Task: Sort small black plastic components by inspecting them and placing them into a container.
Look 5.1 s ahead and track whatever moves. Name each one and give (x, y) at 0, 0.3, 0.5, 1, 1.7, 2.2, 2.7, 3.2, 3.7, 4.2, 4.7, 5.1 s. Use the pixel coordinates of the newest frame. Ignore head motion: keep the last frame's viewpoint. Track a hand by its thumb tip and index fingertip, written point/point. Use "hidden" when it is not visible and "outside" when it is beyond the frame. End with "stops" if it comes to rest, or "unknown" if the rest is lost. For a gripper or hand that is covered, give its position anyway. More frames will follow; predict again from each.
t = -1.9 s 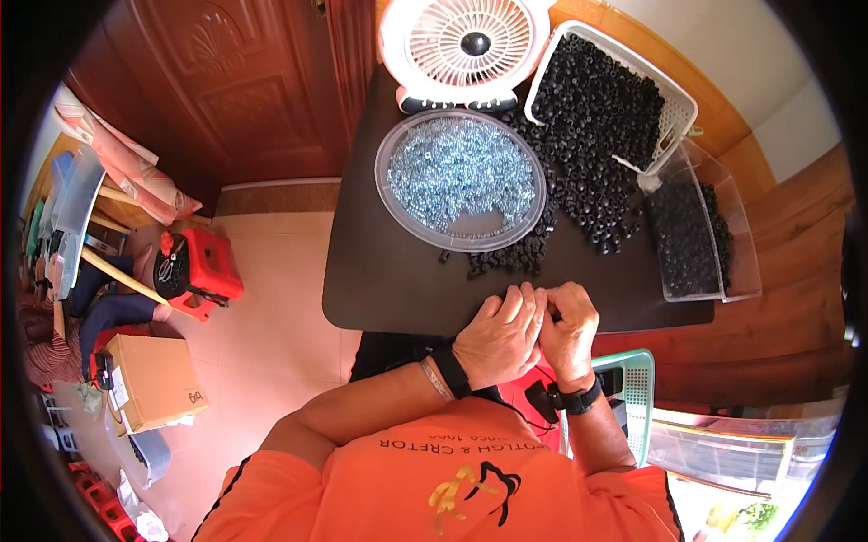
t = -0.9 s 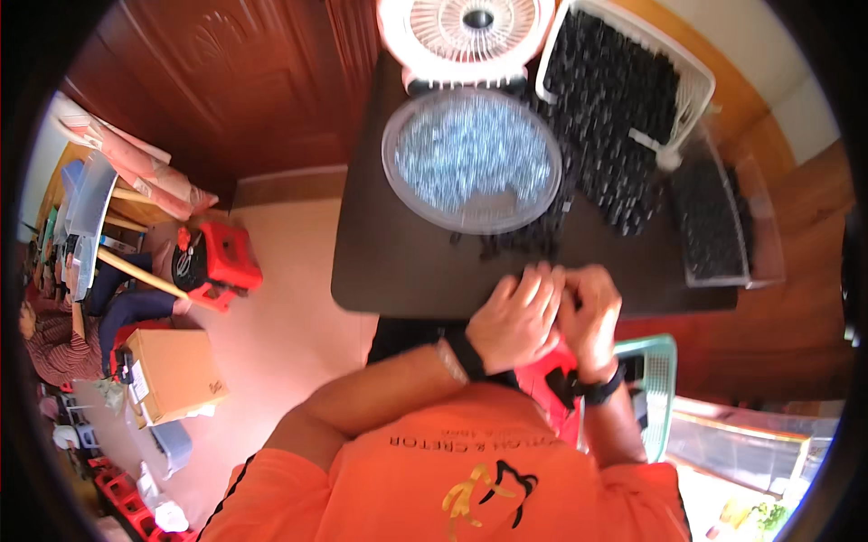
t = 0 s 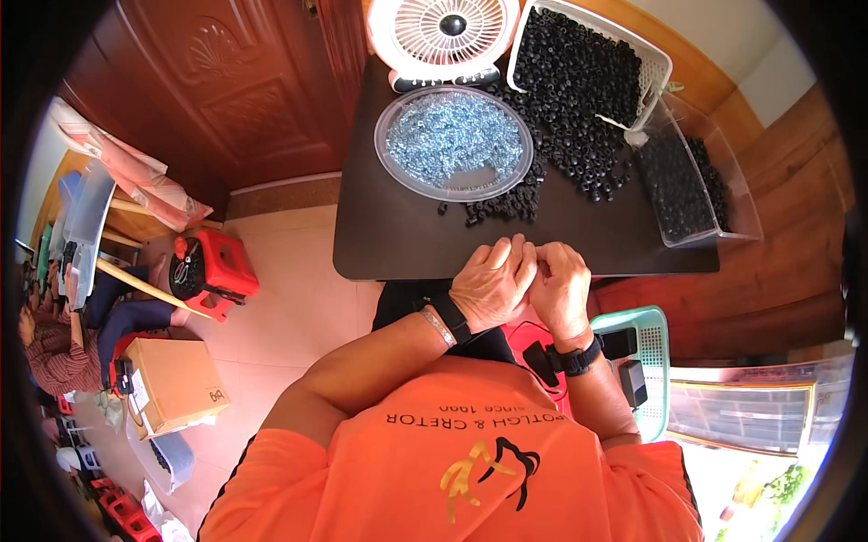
small black plastic cap: hidden hidden (530, 249) (564, 266) (595, 300) (591, 295) (569, 297) (538, 276) hidden hidden hidden hidden
left hand: (523, 285)/(532, 245) (524, 285)/(533, 243) (513, 274)/(521, 235) (466, 263)/(477, 248) (501, 292)/(506, 287) (529, 298)/(537, 282) (523, 298)/(534, 267) (540, 278)/(533, 272) (348, 204)/(357, 216) (386, 190)/(387, 206) (405, 205)/(401, 223) (405, 213)/(405, 228)
right hand: (535, 259)/(537, 259) (537, 258)/(538, 260) (530, 253)/(532, 250) (576, 269)/(556, 269) (606, 303)/(592, 304) (601, 298)/(586, 298) (578, 299)/(560, 300) (571, 293)/(547, 305) (621, 215)/(620, 214) (628, 209)/(628, 209) (635, 210)/(637, 212) (634, 213)/(637, 215)

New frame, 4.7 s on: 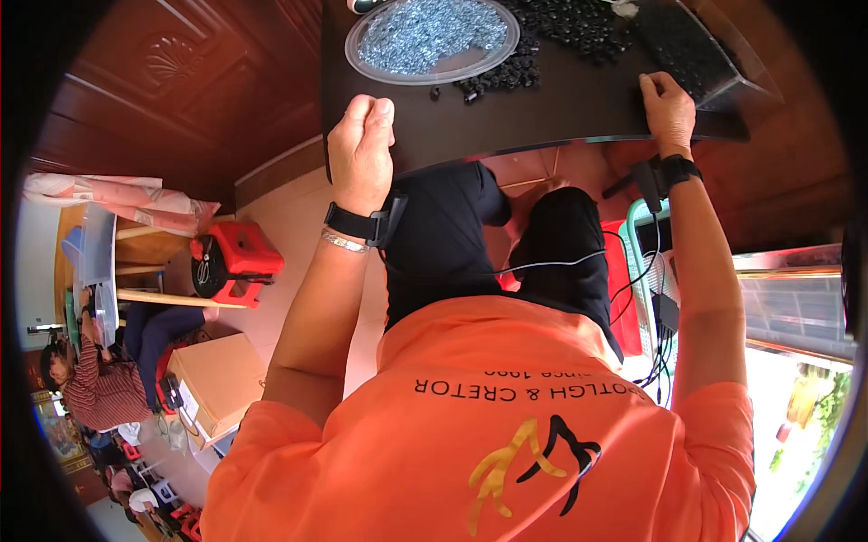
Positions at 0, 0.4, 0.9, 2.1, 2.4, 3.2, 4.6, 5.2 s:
left hand: (383, 99)/(387, 124) (386, 107)/(392, 126) (396, 112)/(395, 129) (401, 111)/(403, 127) (389, 113)/(393, 127) (408, 111)/(408, 126) (374, 109)/(385, 129) (372, 118)/(382, 137)
right hand: (643, 75)/(646, 79) (643, 78)/(647, 83) (650, 80)/(656, 83) (656, 85)/(658, 96) (560, 229)/(563, 222) (438, 243)/(425, 232) (480, 230)/(477, 227) outside

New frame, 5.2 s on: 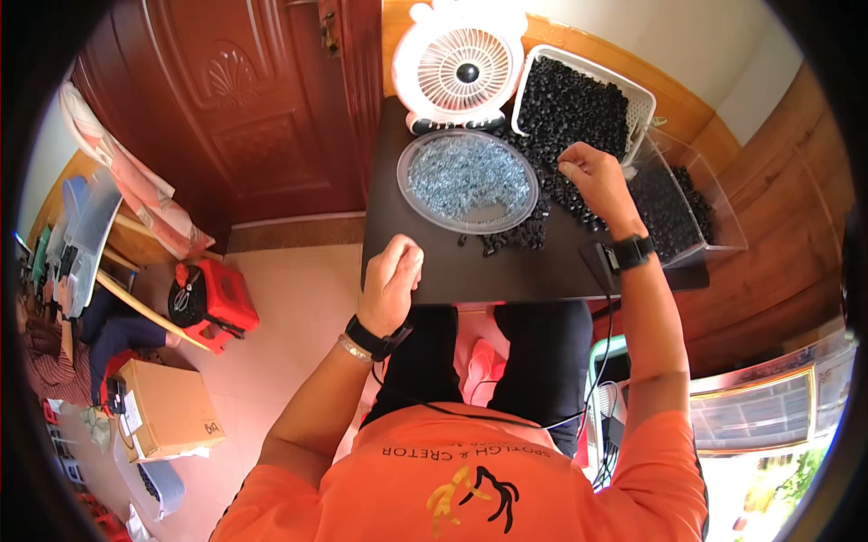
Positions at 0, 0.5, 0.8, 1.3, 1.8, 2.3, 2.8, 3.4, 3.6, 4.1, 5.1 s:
small black plastic cap: hidden hidden hidden hidden (476, 166) (476, 181) (475, 184) (487, 145) (480, 143) (480, 153) (478, 175)
left hand: (417, 249)/(417, 264) (420, 260)/(420, 271) (422, 262)/(421, 274) (415, 232)/(417, 252) (465, 152)/(475, 172) (468, 167)/(476, 186) (466, 170)/(471, 191) (486, 141)/(487, 170) (476, 141)/(485, 161) (445, 149)/(456, 160) (471, 171)/(482, 181)
right hand: (565, 168)/(564, 162) (530, 172)/(531, 169) (507, 184)/(508, 179) (486, 195)/(489, 189) (498, 146)/(499, 170) (481, 164)/(481, 187) (485, 163)/(489, 183) (493, 138)/(485, 138) (472, 158)/(473, 141) (522, 145)/(520, 142) (504, 186)/(497, 177)

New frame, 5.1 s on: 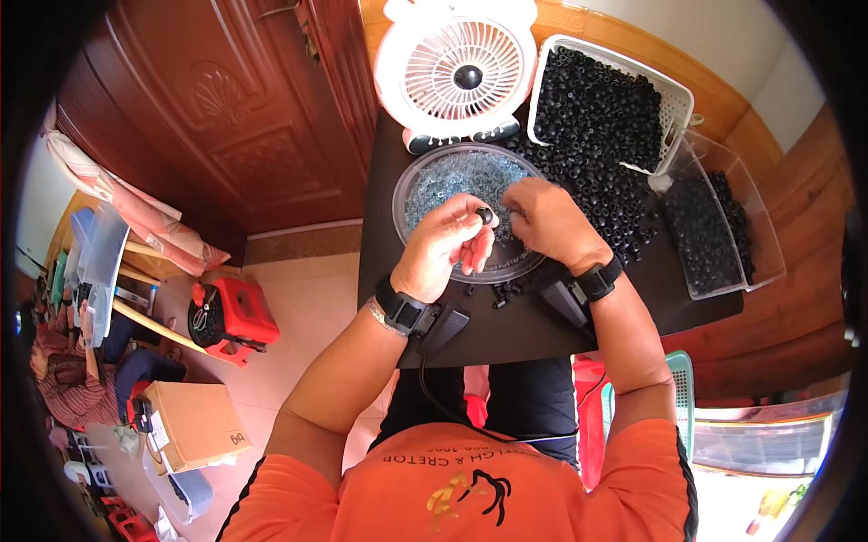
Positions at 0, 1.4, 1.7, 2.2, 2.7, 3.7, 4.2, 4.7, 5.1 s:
small black plastic insert: hidden (488, 199) (491, 200) (495, 204) (494, 207) (479, 202) (481, 208) stops
right hand: (521, 213)/(512, 203) (499, 200)/(486, 190) (500, 200)/(487, 191) (501, 205)/(492, 197) (501, 209)/(494, 202) (482, 220)/(481, 199) (480, 229)/(485, 200) (476, 234)/(480, 206) (476, 235)/(478, 205)

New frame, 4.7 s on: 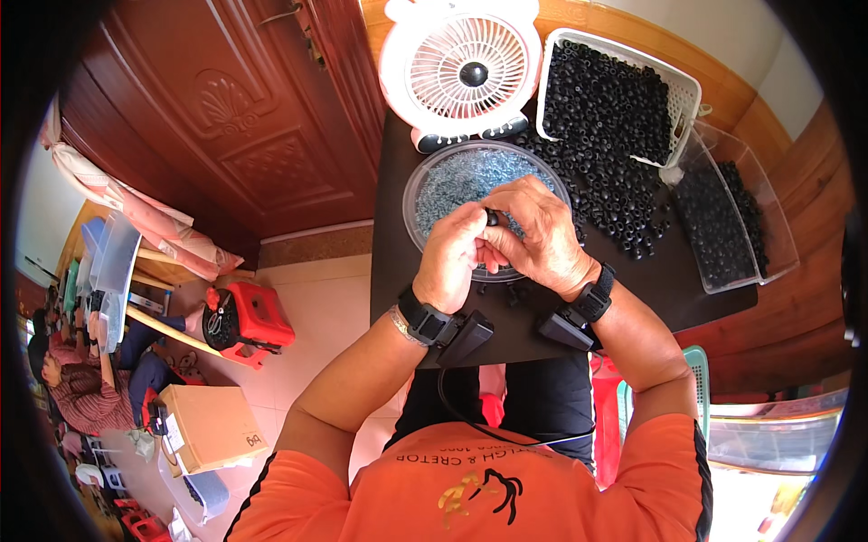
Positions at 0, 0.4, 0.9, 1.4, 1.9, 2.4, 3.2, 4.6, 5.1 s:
small black plastic insert: (494, 215) (491, 213) (492, 209) (490, 217) (493, 202) (498, 207) hidden (499, 197) (493, 201)
right hand: (487, 233)/(490, 205) (487, 234)/(488, 204) (494, 223)/(495, 198) (486, 232)/(489, 206) (492, 227)/(497, 192) (505, 210)/(503, 204) (493, 214)/(496, 201) (505, 192)/(499, 190) (492, 205)/(497, 199)

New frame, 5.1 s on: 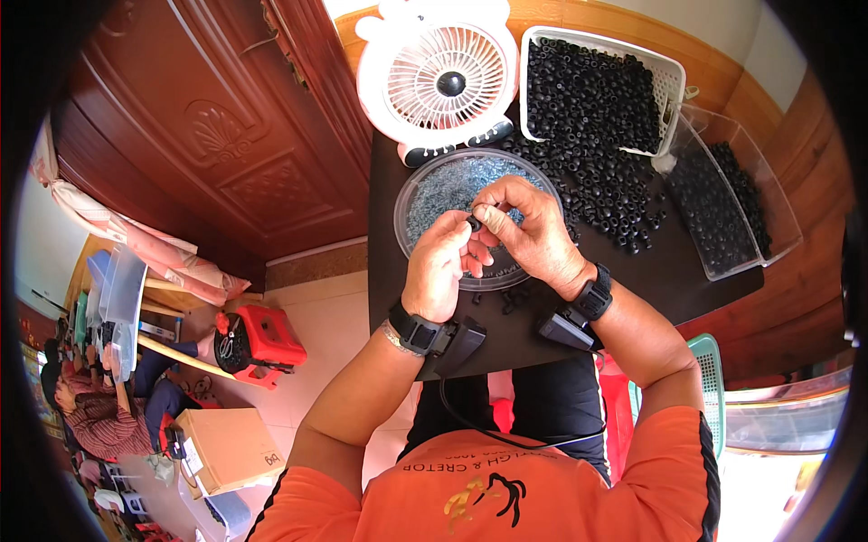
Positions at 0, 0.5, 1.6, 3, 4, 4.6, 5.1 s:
small black plastic insert: (479, 211) (475, 214) (482, 222) (485, 230) (481, 217) (482, 220) (476, 213)
left hand: (463, 221)/(480, 222) (458, 224)/(480, 226) (465, 220)/(490, 235) (468, 224)/(489, 240) (465, 224)/(485, 225) (468, 227)/(483, 227) (457, 222)/(478, 219)
right hand: (479, 215)/(483, 208) (478, 239)/(480, 206) (483, 241)/(479, 213) (484, 244)/(484, 226) (482, 239)/(483, 206) (482, 241)/(483, 210) (486, 217)/(477, 205)

